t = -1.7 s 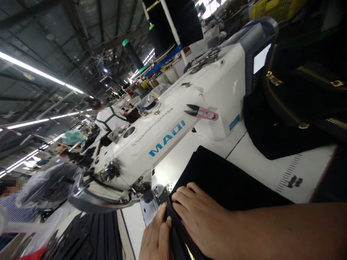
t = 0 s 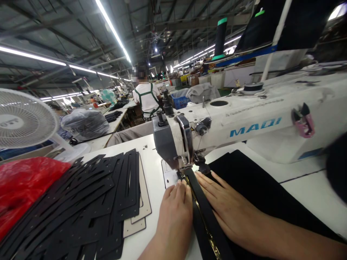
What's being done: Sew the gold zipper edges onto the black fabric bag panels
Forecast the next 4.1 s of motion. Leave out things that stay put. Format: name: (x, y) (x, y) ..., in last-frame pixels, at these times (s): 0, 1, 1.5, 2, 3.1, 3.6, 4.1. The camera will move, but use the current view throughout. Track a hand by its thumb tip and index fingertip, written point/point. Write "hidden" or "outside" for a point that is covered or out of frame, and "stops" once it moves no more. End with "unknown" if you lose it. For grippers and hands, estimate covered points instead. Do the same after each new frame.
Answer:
black fabric panel with gold zipper: (249, 206) (240, 206) (253, 216) (236, 191) (222, 171) (220, 171) (224, 175)
left hand: (184, 197)/(191, 188) (189, 222)/(197, 210) (199, 238)/(204, 224) (185, 206)/(196, 200) (183, 210)/(193, 199) (188, 218)/(197, 215) (184, 208)/(195, 204)

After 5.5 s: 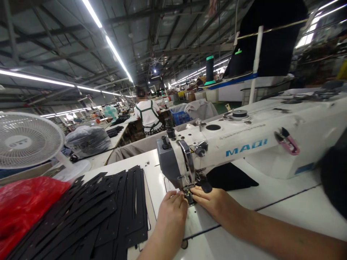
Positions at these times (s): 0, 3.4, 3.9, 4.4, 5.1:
black fabric panel with gold zipper: (217, 177) (253, 243) (258, 248) (253, 238) (250, 242)
left hand: (187, 201)/(191, 203) (193, 223)/(195, 204) (181, 200)/(186, 203) (186, 205)/(191, 206) (186, 201)/(190, 202)
right hand: (193, 207)/(188, 199) (204, 175)/(204, 175) (200, 208)/(196, 206) (199, 202)/(194, 202) (199, 197)/(194, 200)

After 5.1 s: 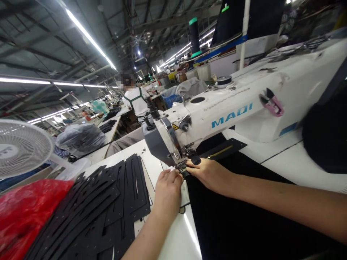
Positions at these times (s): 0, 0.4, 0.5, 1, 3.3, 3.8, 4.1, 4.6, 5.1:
black fabric panel with gold zipper: (236, 199) (230, 192) (230, 190) (231, 191) (237, 196) (241, 199) (239, 201) (243, 204) (240, 196)
left hand: (181, 177)/(184, 177) (178, 176)/(183, 178) (177, 176)/(183, 177) (201, 208)/(207, 197) (190, 199)/(195, 178) (190, 204)/(198, 181) (190, 206)/(194, 183) (186, 202)/(192, 184) (188, 202)/(192, 184)
right hand: (192, 172)/(188, 175) (191, 171)/(185, 175) (189, 171)/(184, 175) (247, 220)/(234, 209) (222, 127)/(218, 138) (216, 139)/(218, 137) (217, 142)/(214, 142) (200, 196)/(186, 180) (197, 190)/(191, 188)

